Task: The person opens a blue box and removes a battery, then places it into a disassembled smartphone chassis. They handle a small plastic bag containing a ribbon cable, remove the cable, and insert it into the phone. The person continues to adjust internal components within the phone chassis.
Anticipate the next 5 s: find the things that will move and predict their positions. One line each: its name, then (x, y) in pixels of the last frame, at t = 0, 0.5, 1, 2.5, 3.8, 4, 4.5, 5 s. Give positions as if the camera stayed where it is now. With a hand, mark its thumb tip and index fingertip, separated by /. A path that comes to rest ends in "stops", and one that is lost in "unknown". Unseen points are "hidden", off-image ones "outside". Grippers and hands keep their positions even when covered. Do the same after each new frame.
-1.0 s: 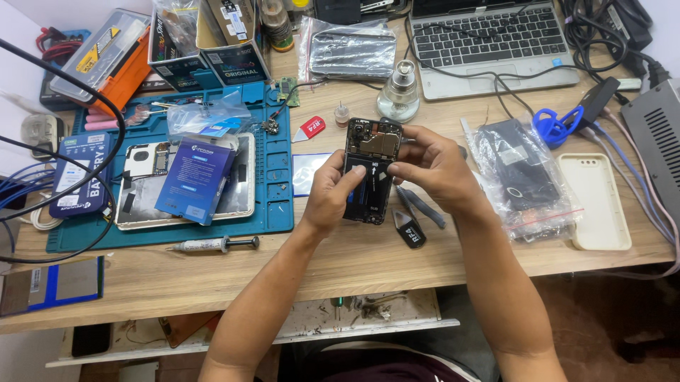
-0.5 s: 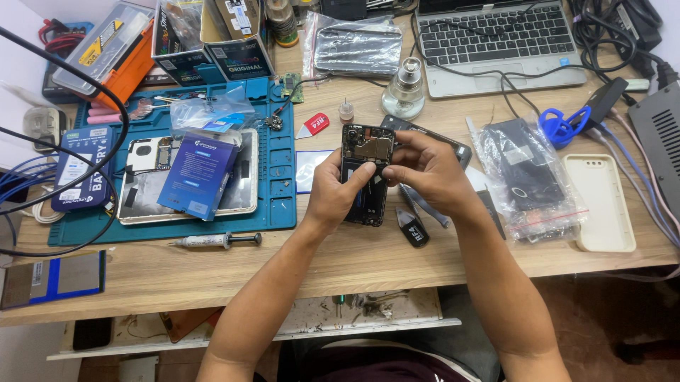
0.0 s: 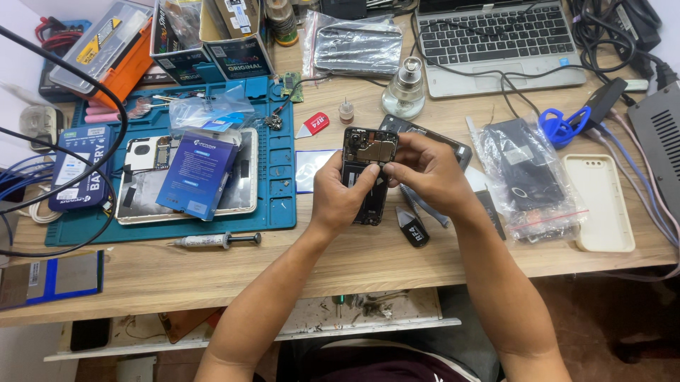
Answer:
disassembled black smartphone chassis: (367, 176) (365, 179) (367, 181) (367, 184) (371, 185) (372, 187) (371, 192) (367, 193)

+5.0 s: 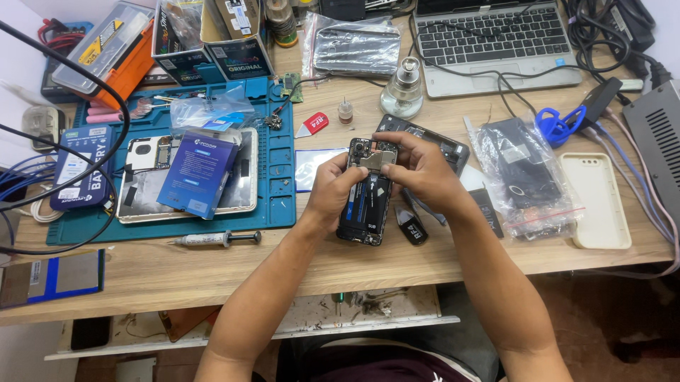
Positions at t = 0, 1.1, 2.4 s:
disassembled black smartphone chassis: (367, 191) (371, 188) (306, 170)
left hand: (372, 175)/(373, 173) (372, 168)/(371, 171) (283, 146)/(324, 134)
right hand: (382, 176)/(373, 140) (381, 168)/(379, 134) (411, 141)/(410, 145)

